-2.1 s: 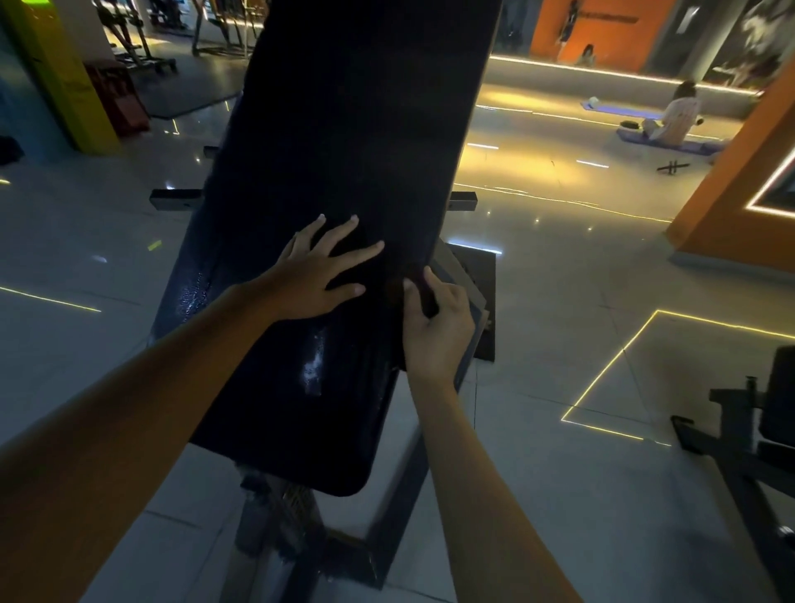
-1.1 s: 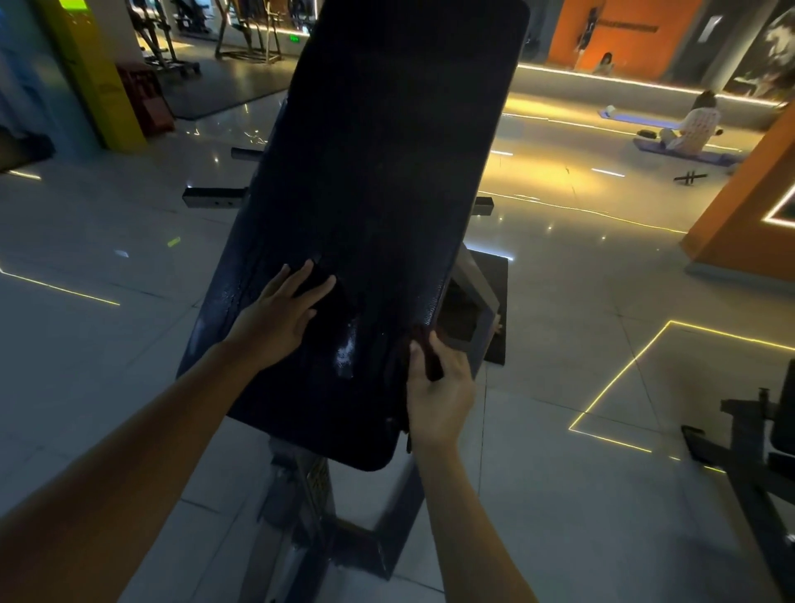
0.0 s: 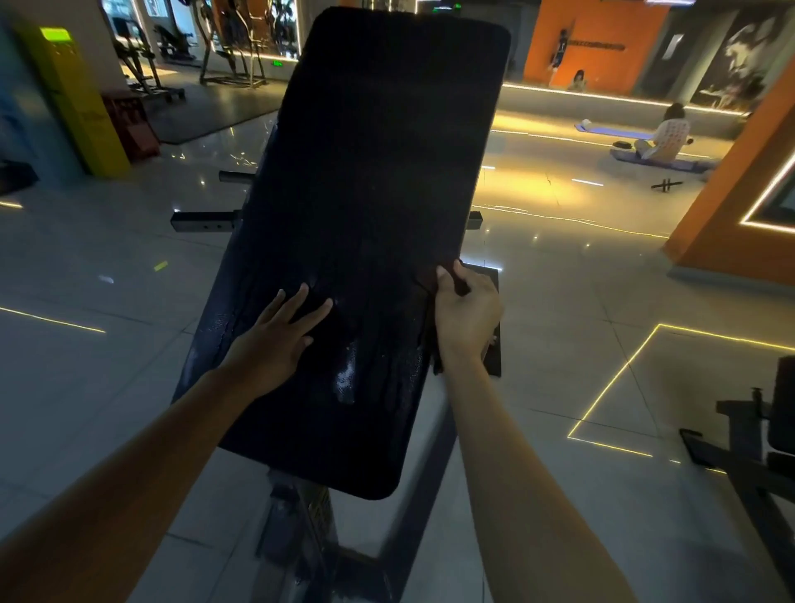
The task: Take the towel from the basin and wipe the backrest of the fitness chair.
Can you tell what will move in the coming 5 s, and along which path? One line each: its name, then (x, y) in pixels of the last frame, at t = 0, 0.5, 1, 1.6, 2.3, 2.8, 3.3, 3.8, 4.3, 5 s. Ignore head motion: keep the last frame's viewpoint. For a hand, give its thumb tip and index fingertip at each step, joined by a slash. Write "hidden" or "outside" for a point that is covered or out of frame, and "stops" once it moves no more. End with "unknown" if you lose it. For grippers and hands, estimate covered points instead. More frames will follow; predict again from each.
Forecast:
dark brown towel: (452, 286) (428, 344) (442, 302) (443, 340) (443, 359) (446, 347) (456, 271) (424, 365) (412, 236) (394, 373)
left hand: (308, 334)/(326, 293) (306, 338)/(324, 297) (375, 276)/(379, 243) (435, 265)/(415, 214) (427, 267)/(411, 216) (420, 269)/(407, 219) (419, 269)/(408, 218) (373, 271)/(384, 240) (306, 320)/(311, 279) (305, 319)/(310, 277)
right hand: (446, 271)/(457, 266) (428, 338)/(439, 325) (443, 292)/(451, 280) (432, 326)/(437, 311) (428, 344)/(430, 329) (434, 331)/(436, 327) (453, 252)/(458, 252) (426, 362)/(429, 346) (417, 223)/(417, 213) (331, 391)/(317, 374)

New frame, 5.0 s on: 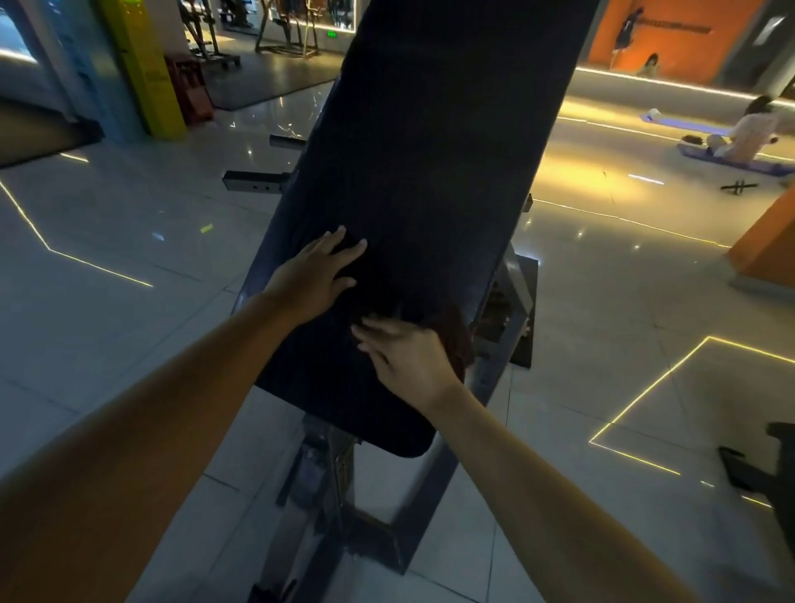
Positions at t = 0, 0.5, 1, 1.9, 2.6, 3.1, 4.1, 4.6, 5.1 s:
dark brown towel: (437, 338) (442, 262) (430, 365) (417, 363) (415, 385) (447, 281) (392, 304) (386, 300) (405, 280)
left hand: (352, 275)/(361, 234) (348, 289)/(361, 241) (347, 288)/(360, 240) (346, 288)/(359, 239) (346, 289)/(359, 239) (347, 289)/(360, 241) (383, 238)/(389, 248) (387, 229)/(382, 233) (381, 215)/(381, 226)
right hand: (372, 348)/(360, 329) (435, 267)/(432, 240) (379, 389)/(354, 375) (359, 394)/(342, 379) (368, 424)/(356, 414) (414, 275)/(409, 259) (407, 252)/(395, 247) (387, 296)/(396, 287) (432, 230)/(428, 228)

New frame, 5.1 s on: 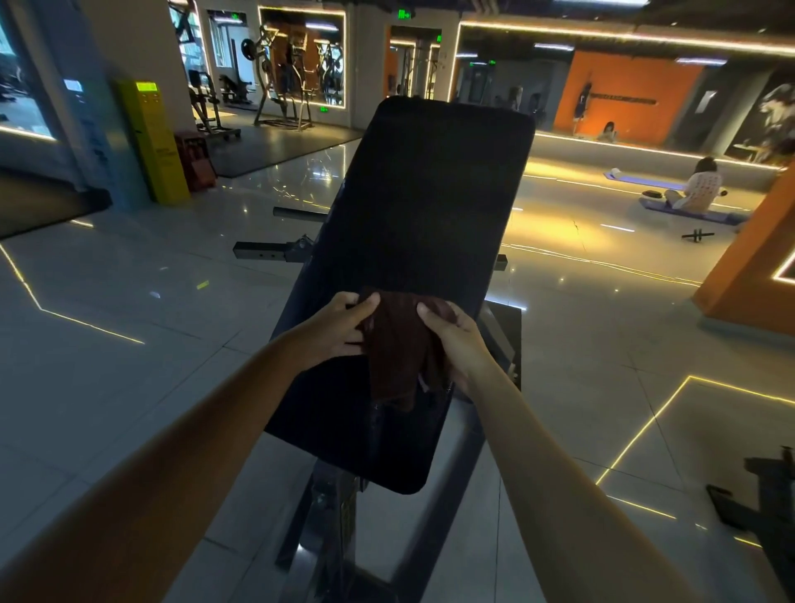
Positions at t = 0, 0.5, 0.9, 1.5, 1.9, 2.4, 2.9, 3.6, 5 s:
dark brown towel: (400, 346) (398, 348) (395, 337) (427, 359) (426, 328) (423, 322) (416, 328) (386, 411) (398, 406)
left hand: (381, 300)/(380, 305) (377, 328)/(378, 316) (346, 329)/(368, 327) (405, 361)/(396, 350) (408, 324)/(404, 323) (392, 326)/(391, 317) (366, 342)/(366, 295) (361, 354)/(364, 311) (362, 354)/(364, 317)
right hand: (418, 309)/(416, 307) (420, 365)/(414, 318) (443, 341)/(433, 334) (460, 320)/(432, 320) (420, 327)/(417, 299) (396, 327)/(420, 297) (393, 337)/(414, 298) (377, 439)/(374, 408) (386, 425)/(390, 396)

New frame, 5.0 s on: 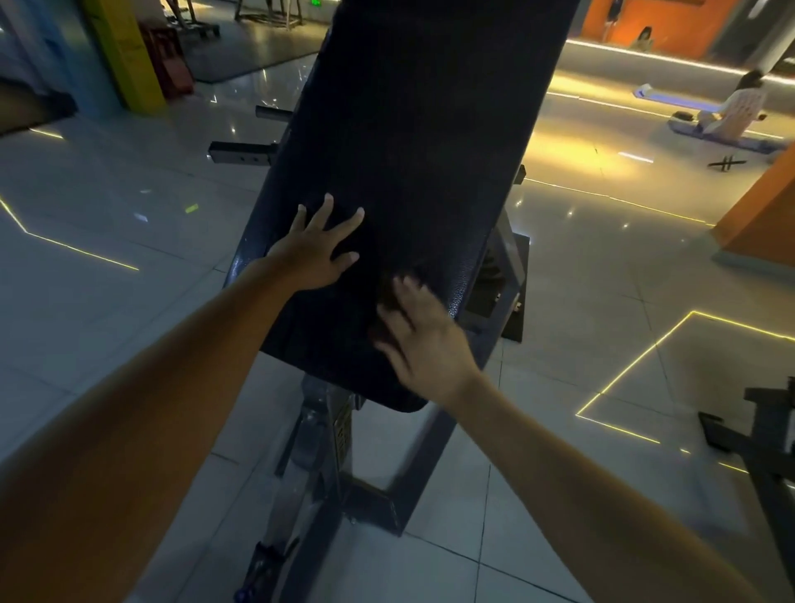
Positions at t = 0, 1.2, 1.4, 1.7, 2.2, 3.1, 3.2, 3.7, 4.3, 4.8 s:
dark brown towel: (400, 316) (377, 401) (409, 327) (421, 315) (385, 405) (489, 176) (491, 165) (501, 100) outside outside
left hand: (356, 254)/(359, 208) (372, 289)/(356, 223) (372, 286)/(356, 220) (373, 290)/(359, 233) (363, 326)/(357, 270) (372, 320)/(364, 264) (376, 312)/(368, 258) (464, 165)/(454, 112) (500, 108)/(488, 47) (501, 103)/(490, 42)
right hand: (385, 336)/(390, 305) (387, 420)/(364, 398) (410, 342)/(395, 321) (416, 330)/(419, 303) (399, 413)/(373, 392) (492, 203)/(493, 159) (493, 197)/(494, 152) (502, 108)/(507, 64) outside outside

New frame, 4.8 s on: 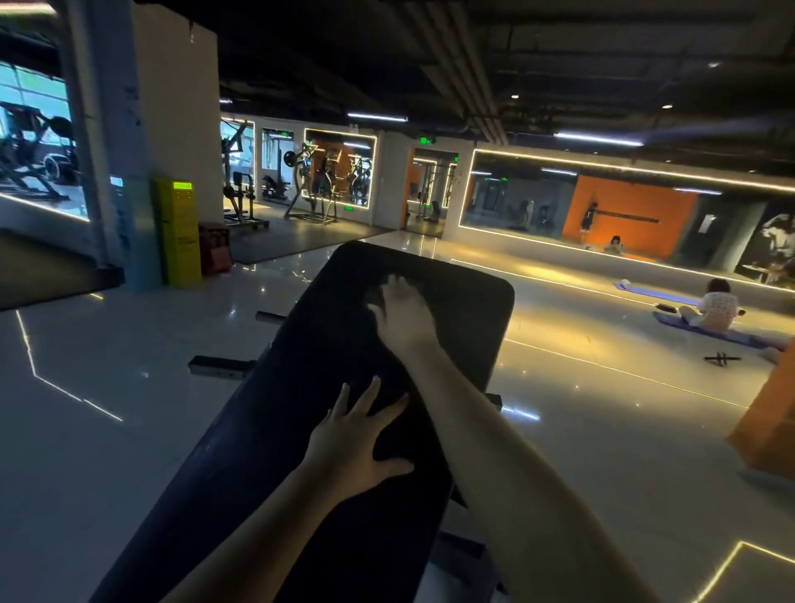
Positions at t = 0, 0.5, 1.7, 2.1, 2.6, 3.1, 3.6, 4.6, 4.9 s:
dark brown towel: (386, 298) (474, 275) (466, 321) (447, 379) (433, 436) (403, 526) outside outside outside
left hand: (415, 462)/(409, 390) (416, 466)/(410, 393) (409, 464)/(401, 391) (405, 465)/(398, 394) (391, 463)/(394, 402) (353, 567)/(370, 497) outside/(341, 570) outside outside
right hand: (375, 302)/(390, 277) (461, 285)/(469, 259) (466, 334)/(465, 306) (440, 411)/(438, 380) (422, 470)/(421, 433) (392, 568)/(397, 519) outside outside outside

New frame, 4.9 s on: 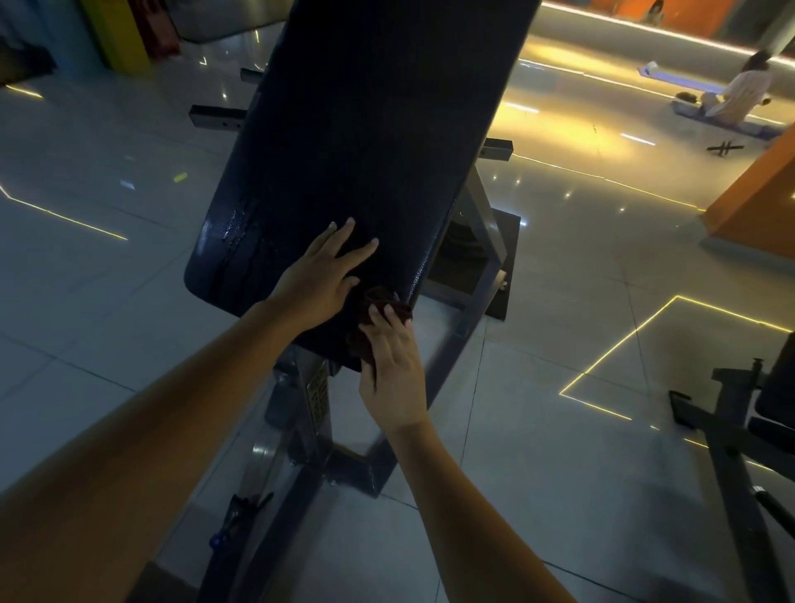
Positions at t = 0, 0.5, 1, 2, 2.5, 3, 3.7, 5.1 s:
dark brown towel: (379, 321) (366, 348) (347, 364) (271, 145) (112, 174) (142, 127) (238, 43) outside
left hand: (355, 274)/(372, 232) (348, 297)/(362, 250) (353, 288)/(366, 256) (81, 79)/(96, 116) outside outside outside outside
right hand: (371, 353)/(364, 324) (357, 383)/(351, 355) (342, 371)/(341, 343) (242, 131)/(288, 131) (53, 158)/(137, 175) (111, 112)/(171, 143) (235, 29)/(242, 44) outside

